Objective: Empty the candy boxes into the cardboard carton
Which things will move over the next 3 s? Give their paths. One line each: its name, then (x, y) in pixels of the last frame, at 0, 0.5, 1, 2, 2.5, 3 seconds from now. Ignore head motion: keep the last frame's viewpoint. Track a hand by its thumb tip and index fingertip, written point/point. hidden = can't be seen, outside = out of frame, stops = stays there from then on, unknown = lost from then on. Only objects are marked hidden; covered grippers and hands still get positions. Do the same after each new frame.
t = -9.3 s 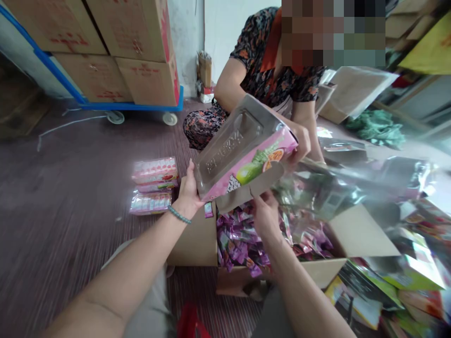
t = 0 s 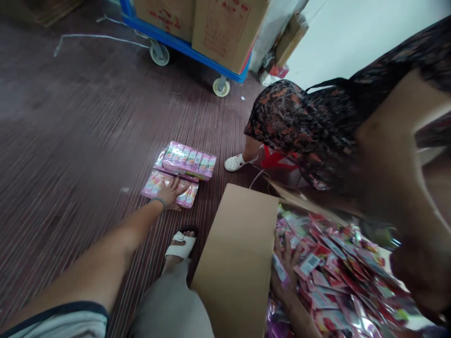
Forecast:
pink and yellow grapefruit candy box: (170, 190) (161, 211) (219, 211) (256, 245) (241, 225) outside
left hand: (180, 208)/(188, 184) (172, 211)/(175, 195) (244, 261)/(226, 203) (273, 240)/(283, 217) (259, 224)/(258, 195) outside/(342, 303)
right hand: (267, 256)/(265, 236) (294, 276)/(289, 261) outside/(301, 335) (316, 254)/(328, 244) (264, 254)/(281, 240) (376, 314)/(331, 277)

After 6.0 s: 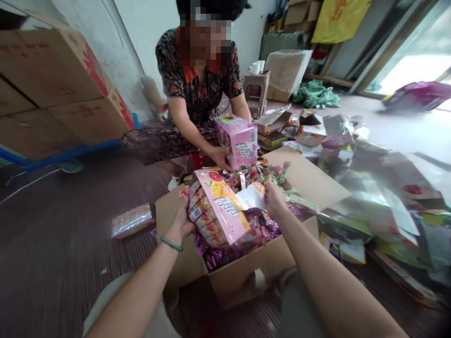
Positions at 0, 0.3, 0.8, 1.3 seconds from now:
pink and yellow grapefruit candy box: (217, 207) (222, 203) (227, 200) (221, 197)
left hand: (188, 196)/(200, 195) (193, 202)/(204, 196) (179, 192)/(199, 187) (173, 193)/(183, 185)
right hand: (266, 173)/(265, 186) (241, 216)/(253, 194) (246, 201)/(255, 179) (245, 193)/(244, 186)

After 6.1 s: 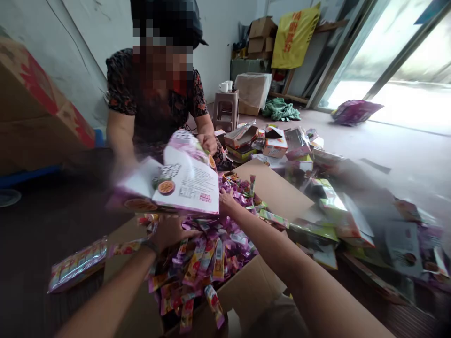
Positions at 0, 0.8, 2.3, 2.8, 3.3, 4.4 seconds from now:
left hand: (196, 229)/(189, 218) (202, 243)/(194, 224) (173, 236)/(159, 218) unknown
right hand: (208, 213)/(210, 202) (243, 227)/(244, 211) (219, 183)/(222, 177) (213, 189)/(212, 187) (208, 210)/(204, 192) (263, 176)/(258, 178)

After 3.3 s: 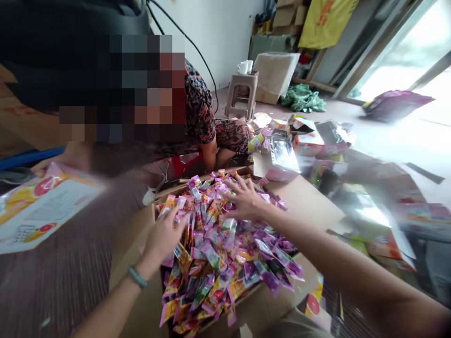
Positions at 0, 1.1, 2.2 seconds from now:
right hand: (223, 212)/(218, 191) (302, 182)/(290, 182) (347, 280)/(334, 267)

